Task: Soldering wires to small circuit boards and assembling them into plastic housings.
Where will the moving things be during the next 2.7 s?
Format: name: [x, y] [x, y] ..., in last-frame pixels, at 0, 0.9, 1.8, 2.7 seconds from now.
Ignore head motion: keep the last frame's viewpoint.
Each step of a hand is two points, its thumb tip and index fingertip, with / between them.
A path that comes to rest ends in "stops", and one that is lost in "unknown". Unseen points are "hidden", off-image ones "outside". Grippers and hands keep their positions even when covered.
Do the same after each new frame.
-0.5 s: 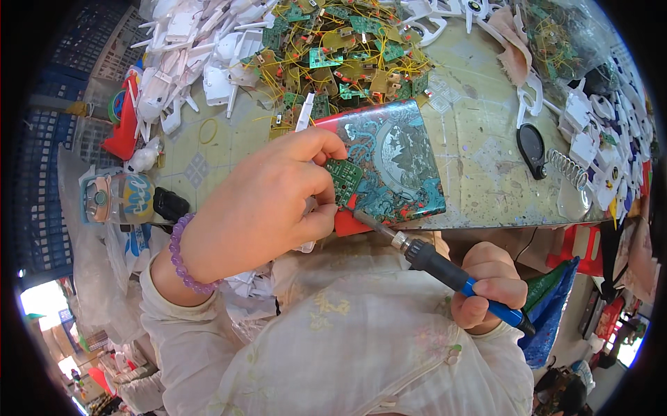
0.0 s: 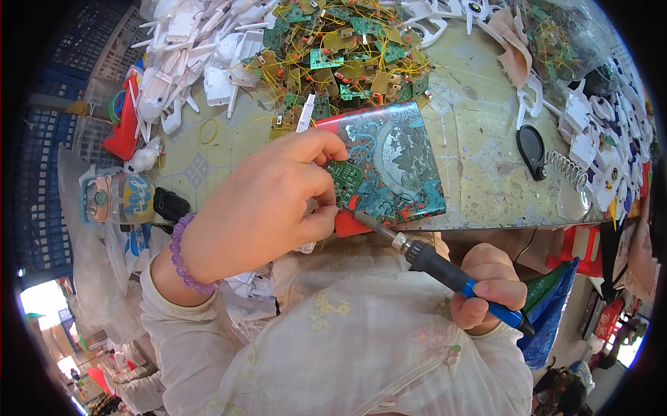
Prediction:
blue and black soldering iron: [438, 267] [460, 257] [496, 239] [609, 232]
green circuit board wired to white plastic housing: hidden hidden [293, 180] [312, 171]
right hand: [465, 320]/[479, 287] [494, 298]/[507, 273] [532, 281]/[531, 264] [629, 237]/[621, 240]

